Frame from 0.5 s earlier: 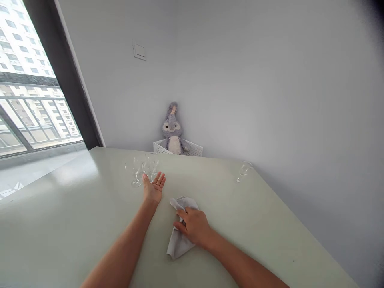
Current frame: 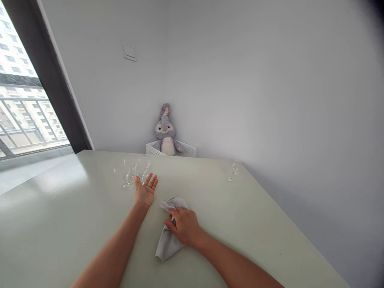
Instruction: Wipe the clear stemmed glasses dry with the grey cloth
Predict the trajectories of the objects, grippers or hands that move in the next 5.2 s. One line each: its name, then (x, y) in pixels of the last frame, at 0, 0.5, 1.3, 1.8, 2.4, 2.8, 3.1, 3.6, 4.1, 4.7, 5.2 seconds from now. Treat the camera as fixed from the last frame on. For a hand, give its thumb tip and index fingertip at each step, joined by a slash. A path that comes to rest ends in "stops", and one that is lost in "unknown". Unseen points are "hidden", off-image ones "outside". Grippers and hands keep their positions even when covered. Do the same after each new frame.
grey cloth: (171, 233) (176, 225) (193, 212) (177, 208) (184, 204) (185, 207) (185, 203) (198, 213) (187, 187) (182, 190) (185, 204)
clear stemmed glass: (141, 174) (141, 174) (148, 173) (173, 189) (182, 189) (183, 192) (182, 195) (195, 198) (189, 195) (183, 188) (178, 187)
right hand: (166, 221)/(169, 215) (176, 208)/(178, 215) (200, 190)/(198, 191) (180, 201)/(176, 188) (189, 197)/(186, 205) (199, 189)/(190, 201) (189, 207)/(187, 208) (204, 205)/(204, 209) (189, 203)/(186, 195) (189, 186)/(183, 186) (185, 196)/(186, 201)

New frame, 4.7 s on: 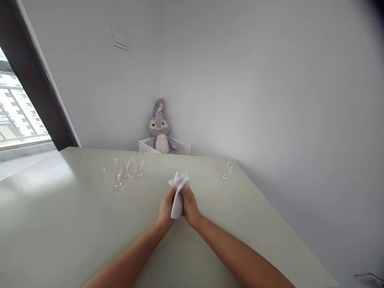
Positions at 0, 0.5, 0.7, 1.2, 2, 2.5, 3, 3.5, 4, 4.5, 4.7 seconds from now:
grey cloth: (179, 192) (181, 206) (188, 197) (177, 230) (193, 233) (193, 233) (193, 233) (189, 235) (188, 235) (203, 217) (207, 216)
clear stemmed glass: (179, 189) (174, 188) (167, 184) (163, 180) (190, 176) (219, 169) stops
clear stemmed glass: (139, 166) (139, 166) (139, 166) (139, 166) (139, 166) (139, 166) (139, 166) (139, 166) (141, 163) (164, 169) (175, 176)
left hand: (182, 198)/(183, 199) (178, 187)/(175, 179) (172, 183)/(167, 176) (171, 185)/(159, 174) (189, 203)/(180, 181) (194, 222)/(196, 210) (196, 219)/(197, 205) (144, 171)/(135, 172) (146, 167)/(139, 164) (159, 172)/(162, 169) (169, 178)/(170, 175)
right hand: (185, 186)/(179, 186) (181, 196)/(182, 201) (191, 188)/(188, 193) (172, 221)/(170, 219) (190, 183)/(188, 180) (216, 174)/(214, 175) (218, 175)/(217, 174) (189, 207)/(187, 207) (189, 219)/(191, 214) (201, 197)/(199, 193) (207, 192)/(207, 191)

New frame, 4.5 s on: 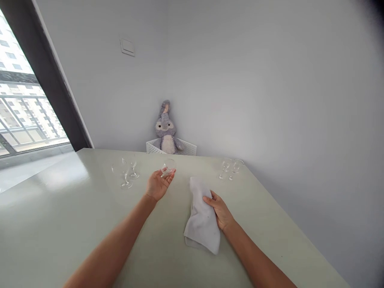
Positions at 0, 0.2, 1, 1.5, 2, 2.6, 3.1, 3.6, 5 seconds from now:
grey cloth: (202, 218) (207, 218) (192, 190) (189, 208) (193, 208) (193, 204) (195, 201) (197, 204) (194, 186)
clear stemmed glass: (167, 170) (178, 176) (185, 189) (186, 190) (189, 195) (189, 196) (190, 194) (195, 194) (193, 182)
left hand: (164, 172)/(166, 169) (173, 179)/(174, 175) (187, 195)/(185, 185) (186, 193)/(189, 185) (190, 196)/(193, 187) (188, 193)/(193, 191) (189, 193)/(191, 185) (189, 200)/(190, 190) (183, 197)/(189, 189)
right hand: (205, 198)/(203, 194) (211, 193)/(211, 192) (190, 202)/(186, 197) (190, 211)/(186, 199) (194, 207)/(190, 198) (189, 211)/(188, 205) (192, 206)/(190, 197) (199, 200)/(196, 198) (188, 191)/(185, 189)

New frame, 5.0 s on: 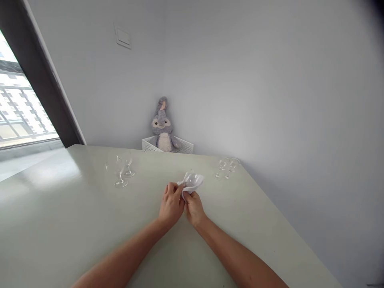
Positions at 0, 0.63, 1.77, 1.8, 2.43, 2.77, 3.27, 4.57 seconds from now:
grey cloth: (191, 185) (189, 185) (170, 232) (170, 232) (170, 232) (170, 232) (185, 200) (201, 187)
clear stemmed glass: (190, 181) (181, 187) (198, 175) (202, 175) (211, 168) stops
clear stemmed glass: (118, 174) (118, 174) (118, 174) (118, 174) (118, 174) (118, 174) (118, 174) (173, 181)
right hand: (184, 190)/(182, 187) (191, 184)/(190, 187) (195, 184)/(193, 184) (197, 182)/(196, 181) (208, 171)/(207, 173) (204, 182)/(203, 184) (197, 201)/(191, 198) (209, 186)/(203, 183)

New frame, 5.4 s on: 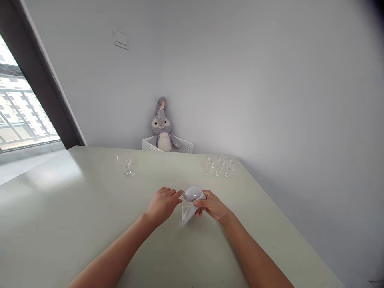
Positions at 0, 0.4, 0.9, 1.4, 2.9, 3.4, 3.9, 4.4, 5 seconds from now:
grey cloth: (191, 202) (197, 203) (204, 187) (192, 191) (186, 194) (179, 228) stops
clear stemmed glass: (188, 195) (193, 195) (191, 190) (192, 197) (169, 193) (164, 187) (210, 176) (215, 173) (214, 172)
left hand: (183, 201)/(184, 198) (188, 205)/(188, 203) (181, 198)/(182, 206) (184, 207)/(187, 203) (179, 195)/(167, 184) (177, 192)/(162, 179) (169, 188)/(164, 180) (160, 185)/(156, 181) (117, 169)/(125, 171)
right hand: (196, 203)/(193, 202) (200, 201)/(197, 202) (209, 191)/(205, 191) (198, 183)/(192, 188) (186, 196)/(183, 187) (185, 197)/(186, 192) (207, 182)/(209, 190) (212, 180)/(213, 184) (176, 226)/(180, 219)

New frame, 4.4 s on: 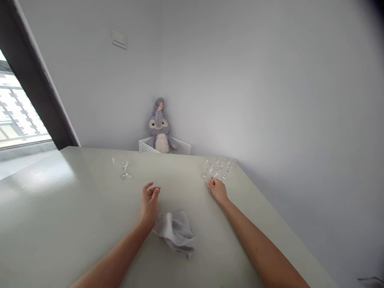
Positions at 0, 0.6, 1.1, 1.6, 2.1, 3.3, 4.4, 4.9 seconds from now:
grey cloth: (176, 232) (176, 232) (180, 211) (199, 212) (186, 204) (185, 208) (187, 187) (199, 196)
clear stemmed glass: (122, 168) (122, 168) (130, 167) (176, 187) (182, 195) (183, 196) (184, 192) (193, 197)
left hand: (157, 188)/(153, 184) (112, 171)/(121, 173) (125, 164)/(130, 166) (169, 187)/(170, 183) (183, 200)/(185, 188) (182, 197)/(184, 188) (175, 199)/(174, 205) (186, 207)/(187, 199)
right hand: (210, 182)/(211, 186) (175, 231)/(179, 223) (195, 193)/(192, 200) (201, 193)/(203, 188) (188, 202)/(184, 202) (189, 206)/(184, 203) (190, 209)/(186, 194) (205, 188)/(201, 190)

